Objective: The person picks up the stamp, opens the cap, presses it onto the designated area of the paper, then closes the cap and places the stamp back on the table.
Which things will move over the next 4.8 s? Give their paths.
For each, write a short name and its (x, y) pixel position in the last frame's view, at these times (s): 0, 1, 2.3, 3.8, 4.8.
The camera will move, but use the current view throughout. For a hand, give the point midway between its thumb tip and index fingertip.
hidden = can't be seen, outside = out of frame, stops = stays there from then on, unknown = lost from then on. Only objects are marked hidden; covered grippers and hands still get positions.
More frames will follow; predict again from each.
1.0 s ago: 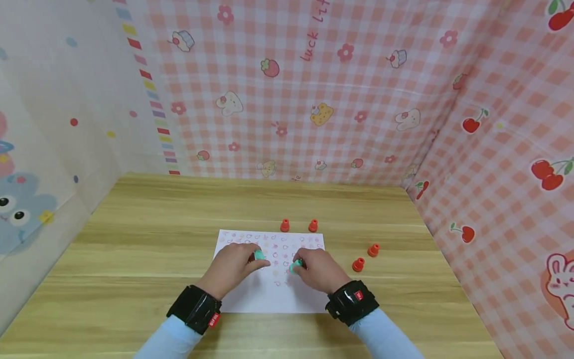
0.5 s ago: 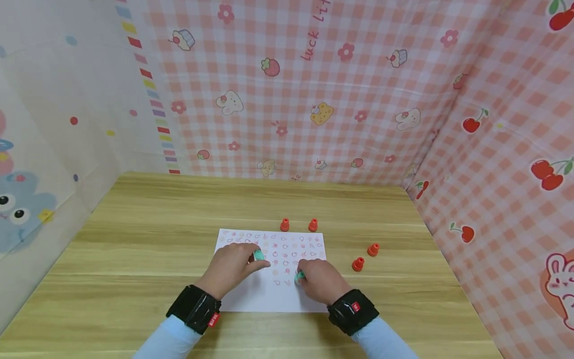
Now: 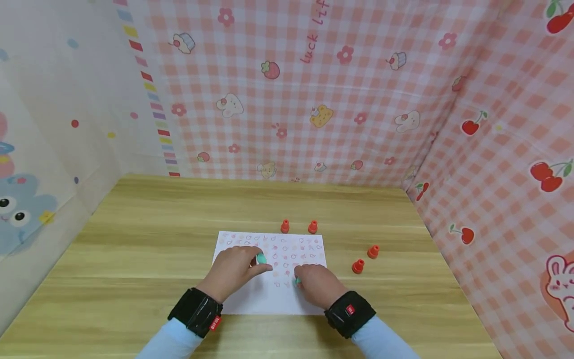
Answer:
teal stamp: (298, 281) (297, 281) (297, 281) (300, 275) (282, 263)
teal stamp cap: (261, 259) (262, 262) (264, 264) (261, 265) (272, 266)
left hand: (266, 265) (268, 266) (268, 268) (266, 268) (276, 271)
right hand: (294, 277) (294, 279) (294, 280) (295, 272) (276, 261)

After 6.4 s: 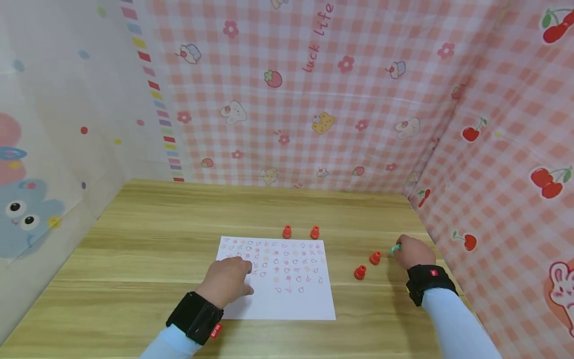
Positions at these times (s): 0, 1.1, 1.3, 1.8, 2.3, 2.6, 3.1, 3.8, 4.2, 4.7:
red stamp: (315, 232) (315, 232) (315, 232) (313, 232) (315, 228) (307, 232) (286, 257) (277, 267) (279, 270) (299, 259)
left hand: (252, 280) (253, 283) (253, 283) (248, 285) (255, 282) (261, 275) (270, 265) (273, 273) (275, 278) (267, 272)
right hand: (389, 244) (335, 226) (324, 225) (310, 228) (314, 225) (305, 230) (283, 254) (273, 264) (276, 268) (293, 259)

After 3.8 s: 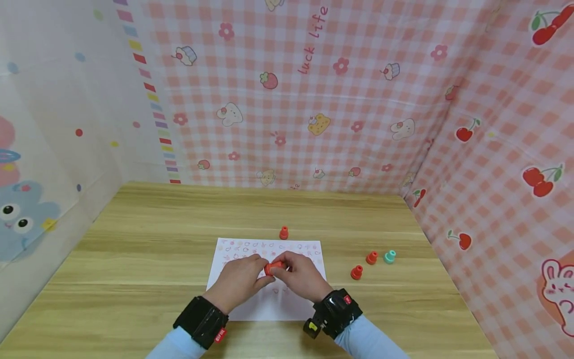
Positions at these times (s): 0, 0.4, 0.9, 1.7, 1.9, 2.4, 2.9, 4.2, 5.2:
red stamp: (274, 267) (275, 271) (295, 260) (309, 285) (308, 285) (304, 287) hidden (304, 288) (297, 259)
red stamp cap: (267, 269) (269, 274) (261, 268) (254, 273) (254, 274) (257, 276) (261, 276) (260, 277) (271, 268)
left hand: (269, 273) (272, 279) (263, 272) (255, 278) (256, 278) (259, 280) (263, 280) (261, 281) (273, 273)
right hand: (269, 265) (272, 269) (289, 260) (305, 284) (304, 284) (303, 282) (302, 284) (302, 283) (291, 257)

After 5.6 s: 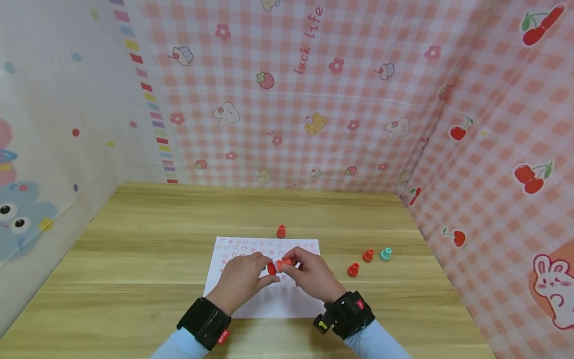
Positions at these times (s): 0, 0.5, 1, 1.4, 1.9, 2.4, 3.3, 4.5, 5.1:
red stamp: (284, 264) (279, 267) (284, 263) (345, 236) (344, 246) stops
red stamp: (281, 231) (281, 231) (281, 231) (281, 231) (281, 231) (281, 231) (280, 232) (268, 262) (270, 268)
left hand: (274, 271) (274, 272) (277, 268) (263, 266) (260, 268) (260, 271) (247, 286) (262, 269) (266, 275)
right hand: (280, 262) (275, 264) (283, 259) (341, 231) (345, 243) (326, 227) (278, 226) (266, 260) (266, 267)

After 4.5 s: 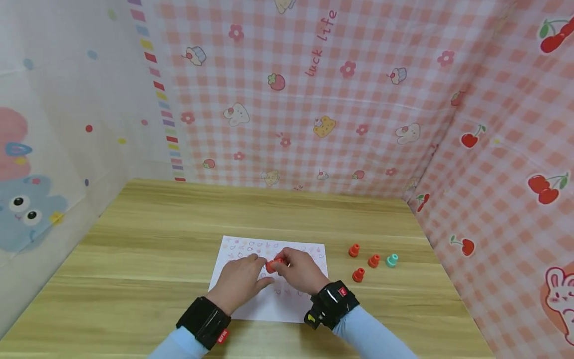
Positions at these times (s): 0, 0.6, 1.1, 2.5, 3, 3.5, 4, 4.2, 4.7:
red stamp: (274, 263) (276, 270) (281, 262) (321, 288) (318, 290) (318, 289) (321, 287) (321, 288) (305, 260)
left hand: (268, 270) (272, 276) (273, 271) (268, 274) (271, 274) (271, 275) (271, 276) (273, 276) (279, 275)
right hand: (272, 261) (272, 268) (278, 258) (317, 287) (313, 286) (313, 285) (314, 287) (316, 286) (298, 259)

